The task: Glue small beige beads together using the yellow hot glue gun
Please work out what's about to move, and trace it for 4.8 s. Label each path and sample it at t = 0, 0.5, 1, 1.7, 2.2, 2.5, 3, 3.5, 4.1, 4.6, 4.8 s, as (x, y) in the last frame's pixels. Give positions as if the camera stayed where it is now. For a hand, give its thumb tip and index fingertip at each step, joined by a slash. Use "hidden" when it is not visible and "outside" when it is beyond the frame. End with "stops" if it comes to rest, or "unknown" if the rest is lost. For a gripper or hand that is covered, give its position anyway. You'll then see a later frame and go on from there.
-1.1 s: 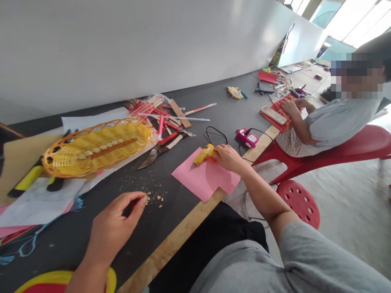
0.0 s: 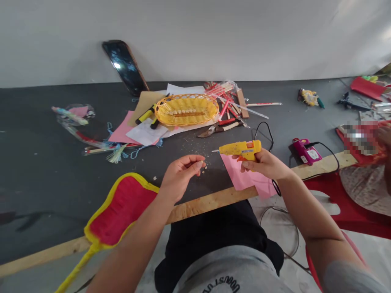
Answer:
yellow hot glue gun: (243, 149) (234, 156) (235, 156) (235, 157) (235, 156) (235, 156) (235, 157) (237, 149) (243, 141) (248, 144) (248, 144)
small beige bead: (203, 162) (200, 161) (202, 162) (202, 161) (202, 162) (203, 161) (203, 162) (198, 161) (186, 145) stops
left hand: (205, 162)/(204, 159) (202, 161)/(199, 159) (204, 163)/(201, 159) (204, 164)/(202, 160) (204, 164)/(202, 160) (204, 164)/(203, 160) (204, 164)/(202, 159) (199, 163)/(196, 159) (191, 148)/(185, 142) (192, 147)/(183, 143) (190, 148)/(182, 143)
right hand: (241, 162)/(236, 159) (235, 165)/(229, 168) (234, 166)/(231, 170) (234, 166)/(237, 171) (234, 166)/(237, 171) (234, 166)/(237, 172) (234, 166)/(237, 172) (242, 152)/(239, 157) (250, 145)/(252, 132) (215, 138)/(211, 133) (202, 134)/(196, 134)

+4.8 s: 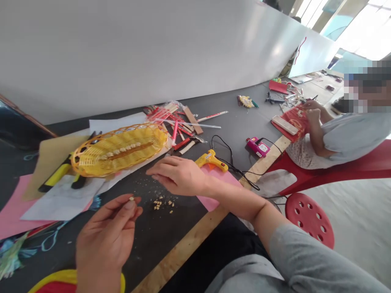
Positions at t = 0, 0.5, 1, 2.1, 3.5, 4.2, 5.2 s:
small beige bead: (132, 199) (133, 202) (133, 202) (126, 201) (145, 200) (145, 201) (135, 201)
left hand: (142, 199)/(128, 198) (135, 202)/(133, 199) (135, 203)/(135, 199) (129, 201)/(126, 198) (146, 202)/(146, 198) (146, 202)/(146, 199) (137, 201)/(140, 198)
right hand: (152, 176)/(145, 178) (162, 186)/(145, 191) (163, 181)/(158, 183) (155, 205)/(158, 205) (147, 196)/(150, 201) (147, 197)/(149, 201) (67, 192)/(75, 192)

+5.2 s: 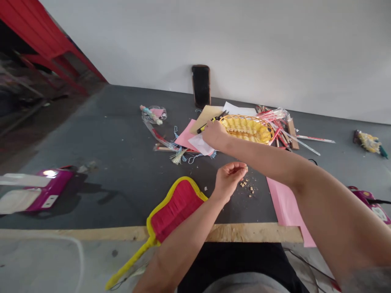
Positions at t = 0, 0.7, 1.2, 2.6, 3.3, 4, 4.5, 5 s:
yellow and black pliers: (210, 124) (260, 77) (353, 122) (319, 129) (305, 116) (298, 111) (294, 107) (296, 111)
right hand: (209, 137)/(208, 139) (264, 83)/(264, 80) (369, 126)/(372, 120) (324, 137)/(322, 134) (309, 127)/(306, 124) (298, 119)/(297, 117) (293, 114)/(294, 113) (299, 119)/(298, 114)

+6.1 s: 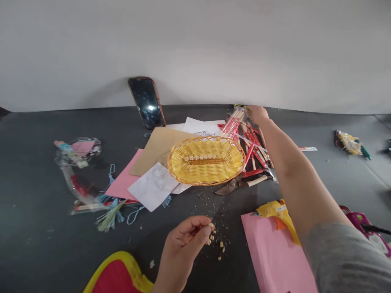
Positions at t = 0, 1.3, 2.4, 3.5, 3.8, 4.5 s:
small beige bead: (211, 225) (208, 227) (215, 234) (215, 233) (215, 234) (211, 232)
left hand: (211, 226)/(209, 223) (211, 233)/(206, 219) (217, 241)/(214, 228) (216, 238)/(213, 227) (216, 240)/(214, 229) (213, 238)/(209, 229)
right hand: (248, 113)/(245, 112) (256, 151)/(247, 148) (222, 236)/(215, 223) (224, 235)/(221, 229) (222, 240)/(216, 236) (229, 227)/(224, 226)

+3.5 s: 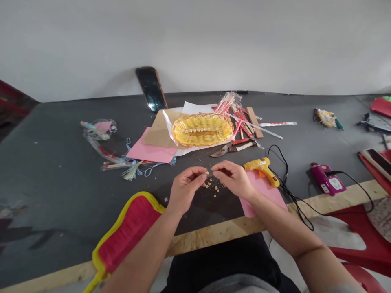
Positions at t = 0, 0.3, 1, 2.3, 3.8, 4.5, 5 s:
right hand: (213, 171)/(212, 171) (212, 175)/(208, 174) (218, 170)/(214, 170) (267, 175)/(266, 170) (212, 170)/(212, 174) (211, 172)/(212, 176) (209, 174)/(211, 173)

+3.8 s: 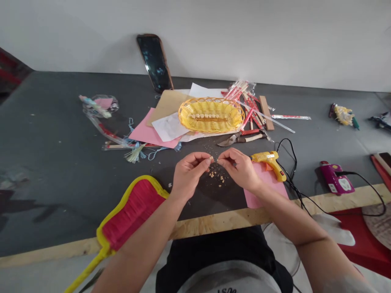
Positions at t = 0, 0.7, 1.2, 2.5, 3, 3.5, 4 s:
small beige bead: (211, 158) (215, 163) stops
left hand: (213, 160)/(210, 157) (217, 165)/(214, 162) (217, 167)/(215, 165) stops
right hand: (219, 160)/(219, 164) (218, 162)/(219, 166) (216, 163)/(218, 163) (219, 167)/(217, 167) (219, 168)/(220, 168) (221, 166)/(219, 169) (221, 166)/(218, 169)

